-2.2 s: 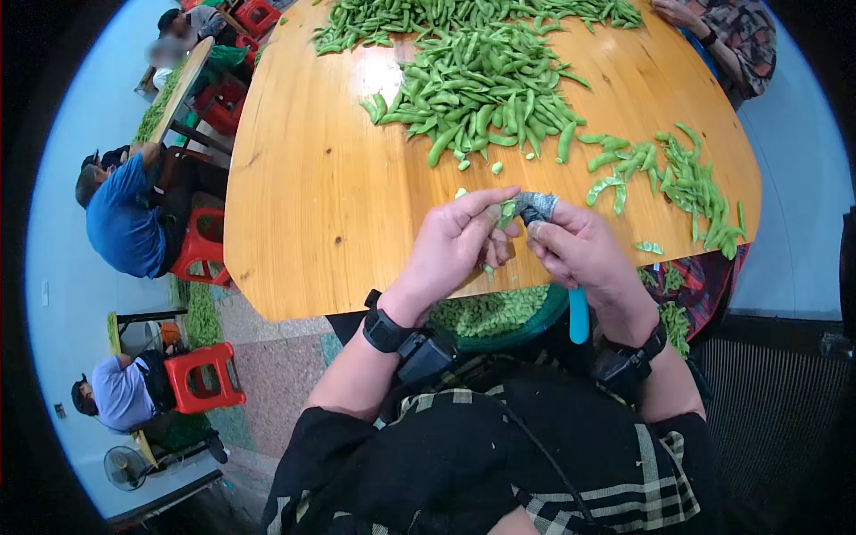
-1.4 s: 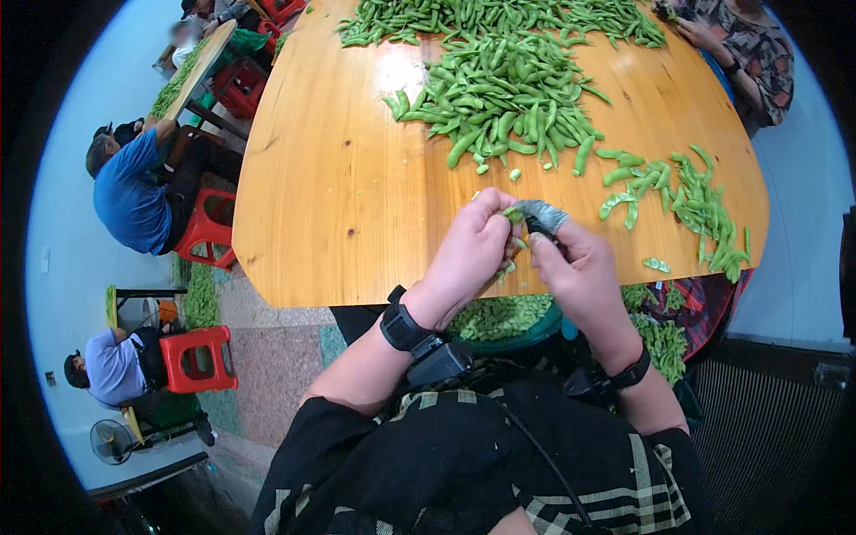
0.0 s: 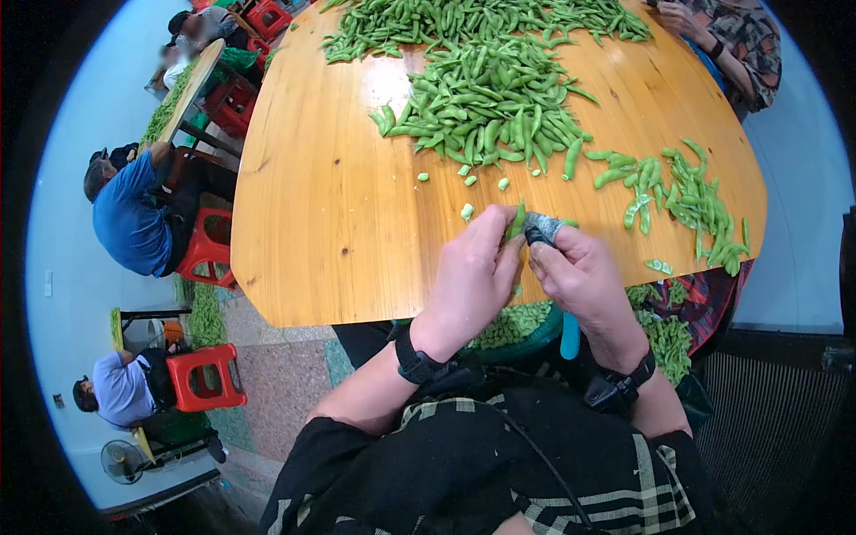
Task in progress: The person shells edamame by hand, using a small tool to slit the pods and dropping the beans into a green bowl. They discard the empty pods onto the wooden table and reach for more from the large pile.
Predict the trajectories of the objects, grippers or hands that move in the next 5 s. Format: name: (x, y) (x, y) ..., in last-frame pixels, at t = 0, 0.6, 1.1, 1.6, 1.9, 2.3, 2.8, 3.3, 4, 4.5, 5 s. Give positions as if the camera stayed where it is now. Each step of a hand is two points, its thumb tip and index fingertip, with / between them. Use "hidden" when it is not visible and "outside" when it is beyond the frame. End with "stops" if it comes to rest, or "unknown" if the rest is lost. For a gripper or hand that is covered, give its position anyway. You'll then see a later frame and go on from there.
small blue-handled knife: (556, 284) (578, 282) (553, 274) (542, 273) (544, 283) (637, 264) (625, 265) (570, 281) (578, 281) (550, 271) (595, 270)
green edamame pod: (516, 223) (513, 231) (509, 210) (497, 215) (504, 218) (610, 212) hidden hidden hidden hidden hidden
green edamame pod: hidden hidden hidden hidden hidden hidden hidden (517, 217) (520, 228) (506, 202) (566, 208)
left hand: (516, 240)/(514, 215) (500, 223)/(516, 214) (504, 209)/(518, 203) (501, 223)/(514, 212) (502, 235)/(501, 220) (496, 230)/(496, 220) (493, 151)/(483, 140) (526, 242)/(525, 202) (504, 218)/(526, 209) (509, 207)/(519, 208) (505, 235)/(519, 231)
right hand: (533, 248)/(522, 248) (546, 235)/(539, 245) (527, 235)/(510, 223) (518, 238)/(499, 209) (523, 245)/(507, 223) (624, 227)/(615, 217) (609, 228)/(594, 214) (543, 241)/(532, 242) (548, 234)/(541, 239) (525, 225)/(520, 235) (584, 225)/(570, 213)

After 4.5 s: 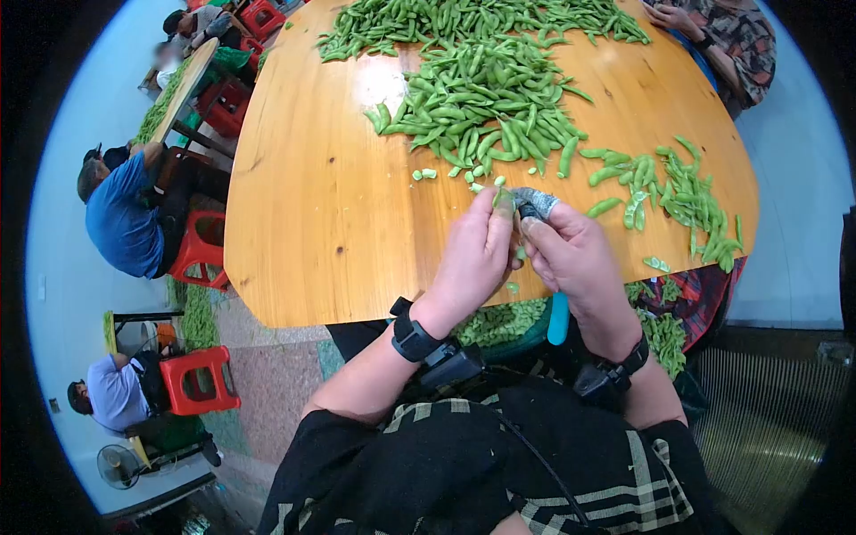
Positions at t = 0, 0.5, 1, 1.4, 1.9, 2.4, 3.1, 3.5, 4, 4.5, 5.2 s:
small blue-handled knife: (548, 267) (592, 266) (648, 261) (581, 275) (570, 291) (557, 281) (552, 307) (541, 280) (533, 295) (527, 308) (543, 308)
green edamame pod: (503, 199) (563, 205) (610, 226) hidden hidden hidden hidden hidden hidden hidden hidden
green edamame pod: hidden hidden hidden (534, 208) (526, 225) (517, 233) (505, 238) (496, 218) (491, 226) (496, 236) (502, 236)
left hand: (506, 204)/(516, 205) (502, 232)/(516, 228) (487, 163)/(476, 155) (532, 211)/(539, 205) (519, 218)/(523, 214) (518, 247)/(518, 228) (501, 232)/(494, 228) (499, 228)/(496, 210) (486, 238)/(497, 215) (494, 254)/(497, 224) (502, 252)/(499, 228)
right hand: (523, 222)/(518, 232) (581, 221)/(567, 209) (640, 243)/(636, 224) (559, 235)/(552, 245) (549, 255)/(543, 265) (533, 254)/(523, 230) (527, 259)/(509, 252) (515, 237)/(502, 226) (510, 254)/(498, 256) (510, 258)/(501, 264) (516, 268)/(511, 279)

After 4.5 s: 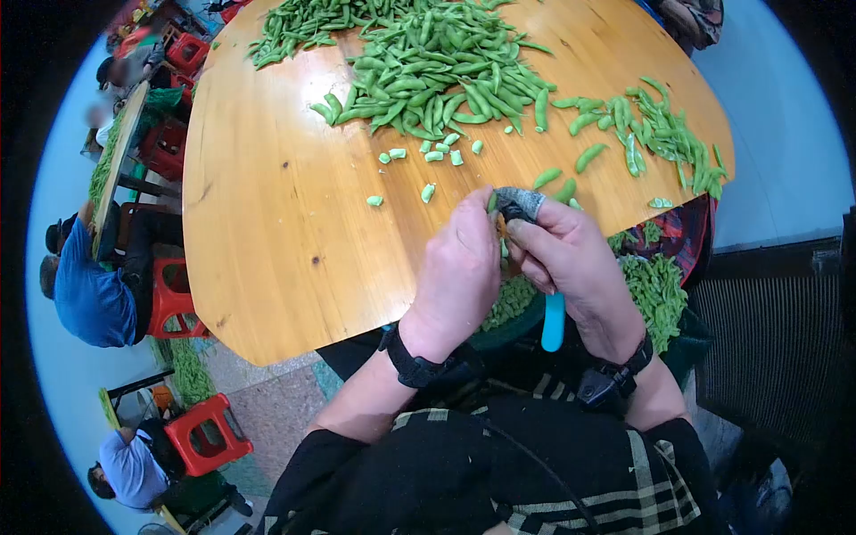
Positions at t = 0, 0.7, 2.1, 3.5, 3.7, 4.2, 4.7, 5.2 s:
small blue-handled knife: (546, 274) (563, 270) (677, 225) (596, 262) (595, 266) (658, 236) (667, 235) (689, 198)
green edamame pod: (547, 178) (547, 178) (547, 178) (523, 195) (522, 196) (609, 176) hidden hidden
left hand: (492, 224)/(489, 190) (501, 219)/(493, 194) (563, 182)/(553, 166) (539, 215)/(543, 180) (535, 212)/(536, 185) (586, 203)/(583, 173) (602, 163)/(594, 151) (575, 129)/(559, 119)
right hand: (514, 224)/(505, 233) (524, 232)/(521, 247) (671, 179)/(660, 173) (561, 220)/(554, 227) (563, 222)/(556, 227) (641, 196)/(629, 184) (649, 189)/(636, 188) (671, 159)/(671, 154)

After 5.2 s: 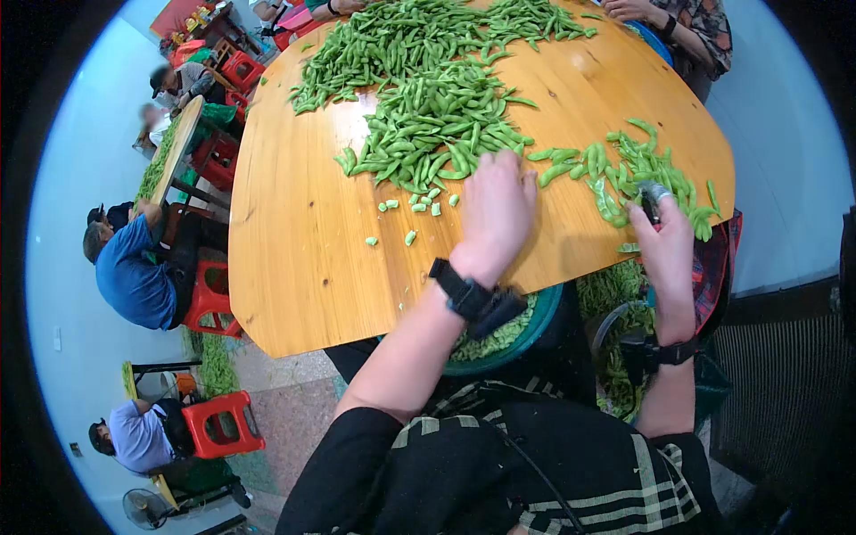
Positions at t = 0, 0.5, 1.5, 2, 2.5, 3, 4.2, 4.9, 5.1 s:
small blue-handled knife: (655, 241) (590, 264) (547, 287) (529, 279) (526, 277) (651, 255) (618, 271) (650, 225) (654, 225)
green edamame pod: hidden (540, 194) (484, 238) (472, 216) (471, 213) (618, 220) hidden hidden hidden
left hand: (532, 182)/(519, 174) (535, 202)/(537, 189) (468, 238)/(485, 227) (482, 219)/(489, 213) (468, 223)/(485, 228) (527, 211)/(519, 200) (550, 236)/(547, 202) (567, 170)/(569, 161) (514, 143)/(521, 135)
right hand: (633, 203)/(638, 197) (565, 220)/(557, 229) (513, 244)/(510, 247) (493, 237)/(491, 243) (496, 226)/(484, 220) (644, 220)/(643, 214) (595, 229)/(585, 225) (636, 203)/(635, 195) (644, 204)/(645, 187)

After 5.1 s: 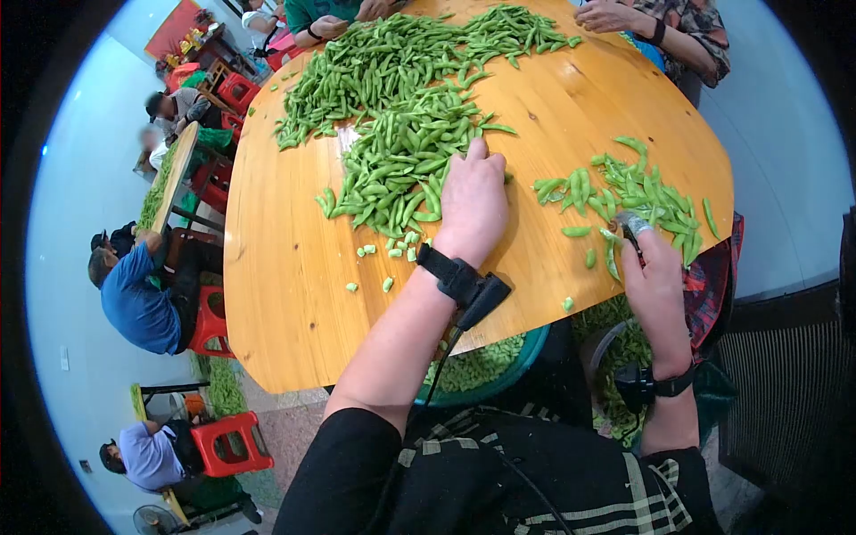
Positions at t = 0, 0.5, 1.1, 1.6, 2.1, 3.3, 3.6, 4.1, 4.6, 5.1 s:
small blue-handled knife: (639, 262) (553, 309) (495, 347) (491, 334) (517, 288) (464, 326) (463, 327) (479, 303) (593, 325) (511, 258)
green edamame pod: hidden (502, 239) (447, 289) (431, 285) (473, 225) (430, 297) (430, 300) (442, 289) hidden hidden
left hand: (488, 179)/(496, 169) (495, 247)/(501, 215) (451, 305)/(443, 291) (421, 281)/(438, 270) (399, 262)/(411, 258) (403, 278)/(417, 260) (404, 274)/(416, 262) (426, 289)/(426, 251) (406, 351)/(418, 333) (376, 262)/(371, 242)
right hand: (628, 241)/(630, 221) (524, 264)/(513, 273) (466, 306)/(460, 311) (450, 292)/(450, 303) (490, 238)/(486, 234) (431, 282)/(445, 295) (429, 287)/(440, 298) (446, 278)/(459, 278) (569, 299)/(580, 291) (493, 234)/(489, 225)

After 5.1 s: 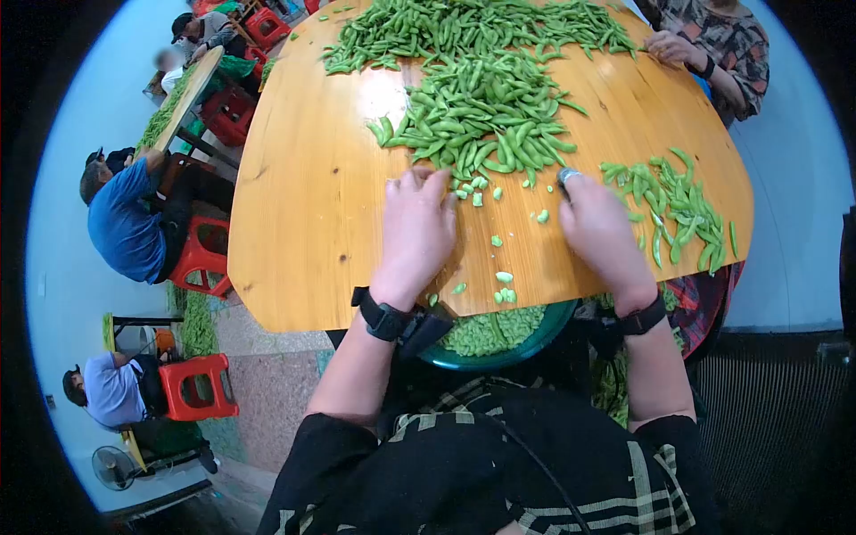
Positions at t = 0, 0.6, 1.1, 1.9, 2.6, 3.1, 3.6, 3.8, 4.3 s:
small blue-handled knife: (580, 225) (567, 242) (583, 231) (563, 263) (559, 262) (551, 253) (569, 234) (555, 240) (592, 253)
green edamame pod: hidden hidden hidden (516, 200) (509, 203) (517, 188) (530, 189) (524, 201) (550, 220)
left hand: (444, 198)/(443, 176) (527, 207)/(527, 190) (491, 174)/(491, 170) (517, 214)/(525, 187) (500, 192)/(518, 191) (484, 177)/(499, 177) (502, 196)/(509, 201) (518, 213)/(520, 223) (467, 195)/(468, 185)
right hand: (568, 198)/(566, 189) (554, 224)/(557, 221) (570, 214)/(561, 200) (534, 220)/(531, 233) (535, 215)/(523, 216) (526, 201)/(527, 208) (538, 209)/(556, 219) (524, 219)/(543, 228) (571, 236)/(572, 222)

